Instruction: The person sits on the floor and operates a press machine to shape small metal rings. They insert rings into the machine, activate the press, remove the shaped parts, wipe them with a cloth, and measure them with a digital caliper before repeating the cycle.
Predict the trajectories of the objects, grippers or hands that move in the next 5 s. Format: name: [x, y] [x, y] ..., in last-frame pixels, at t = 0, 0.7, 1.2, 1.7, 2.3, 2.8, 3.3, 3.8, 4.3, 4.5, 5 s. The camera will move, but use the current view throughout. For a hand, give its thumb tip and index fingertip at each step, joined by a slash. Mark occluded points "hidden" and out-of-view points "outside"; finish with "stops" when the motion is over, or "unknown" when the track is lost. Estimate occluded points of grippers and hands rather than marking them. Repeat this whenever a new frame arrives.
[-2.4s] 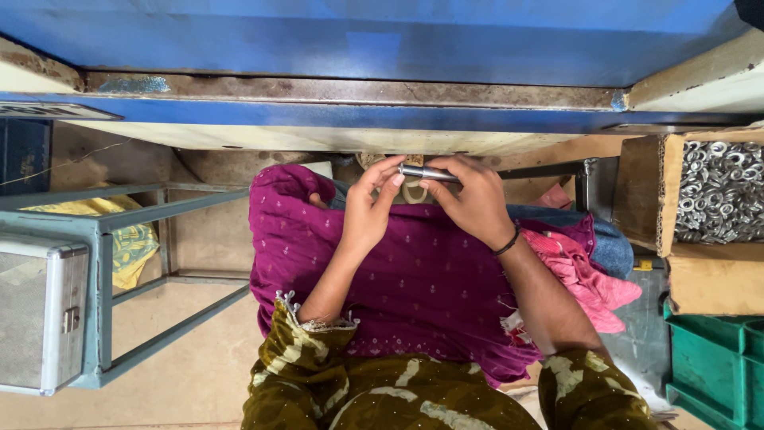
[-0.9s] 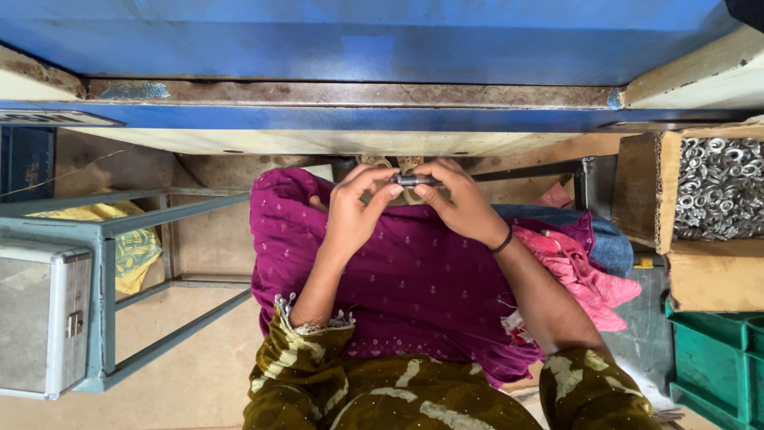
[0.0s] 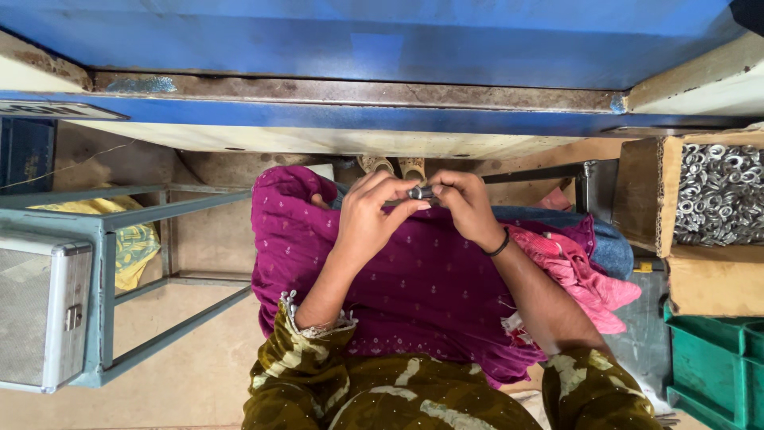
left hand: [423, 207]/[412, 186] [400, 192]/[401, 168] [400, 189]/[400, 170] [403, 184]/[402, 173] [418, 185]/[440, 178] [420, 192]/[444, 187] [410, 184]/[442, 191] [411, 183]/[442, 188] [421, 194]/[444, 189] [423, 197]/[446, 190] [416, 188]/[443, 185]
right hand: [439, 188]/[433, 197] [421, 186]/[427, 174] [416, 187]/[423, 176] [419, 184]/[421, 175] [443, 182]/[420, 209] [433, 186]/[430, 217] [438, 185]/[429, 220] [426, 192]/[426, 217] [447, 185]/[434, 222] stops

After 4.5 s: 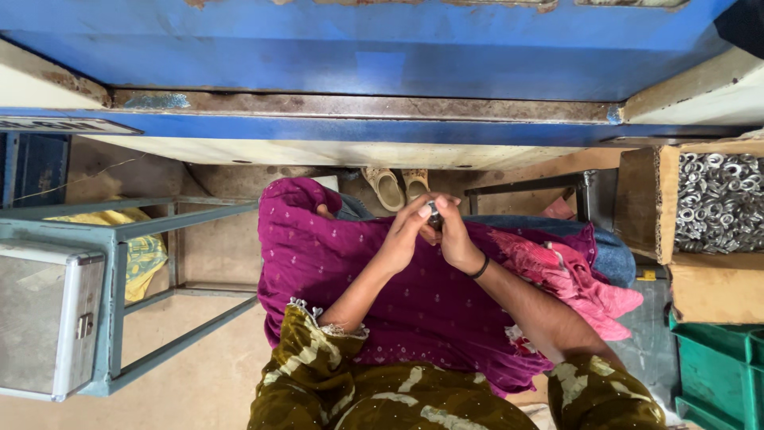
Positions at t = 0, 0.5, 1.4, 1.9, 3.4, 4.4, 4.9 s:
cylindrical steel pin tool: [433, 215] [431, 213] [430, 215] [429, 211] [418, 217] [415, 213] [410, 203]
left hand: [426, 207]/[448, 201] [418, 199]/[445, 196] [419, 201]/[444, 199] [411, 195]/[435, 196] [398, 185]/[415, 207] [390, 181]/[418, 185] [393, 185]/[414, 195]
right hand: [444, 196]/[434, 231] [446, 193]/[435, 231] [439, 194]/[434, 231] [439, 189]/[430, 227] [435, 181]/[417, 214] [424, 184]/[405, 216] [409, 194]/[415, 224]

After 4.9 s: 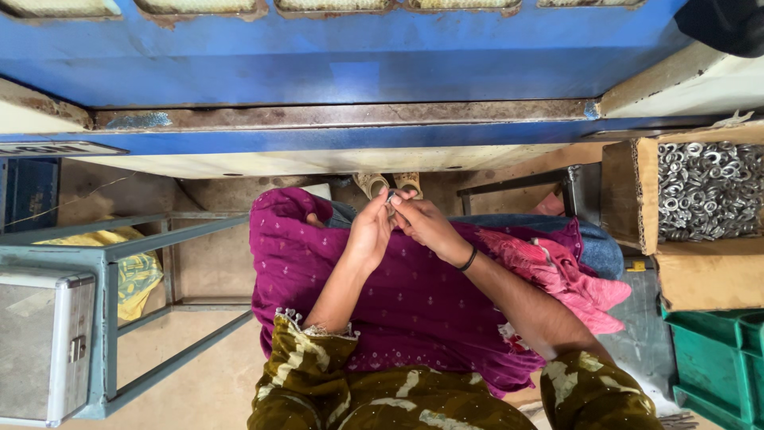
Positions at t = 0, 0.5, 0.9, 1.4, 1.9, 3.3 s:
left hand: [382, 190]/[403, 199] [383, 195]/[394, 201] [375, 191]/[384, 206] [373, 191]/[382, 202] [373, 193]/[381, 202] [377, 192]/[394, 198]
right hand: [398, 198]/[406, 228] [393, 211]/[388, 215] [385, 216]/[385, 209] [385, 210]/[385, 214] [385, 211]/[387, 224] [395, 205]/[392, 210]

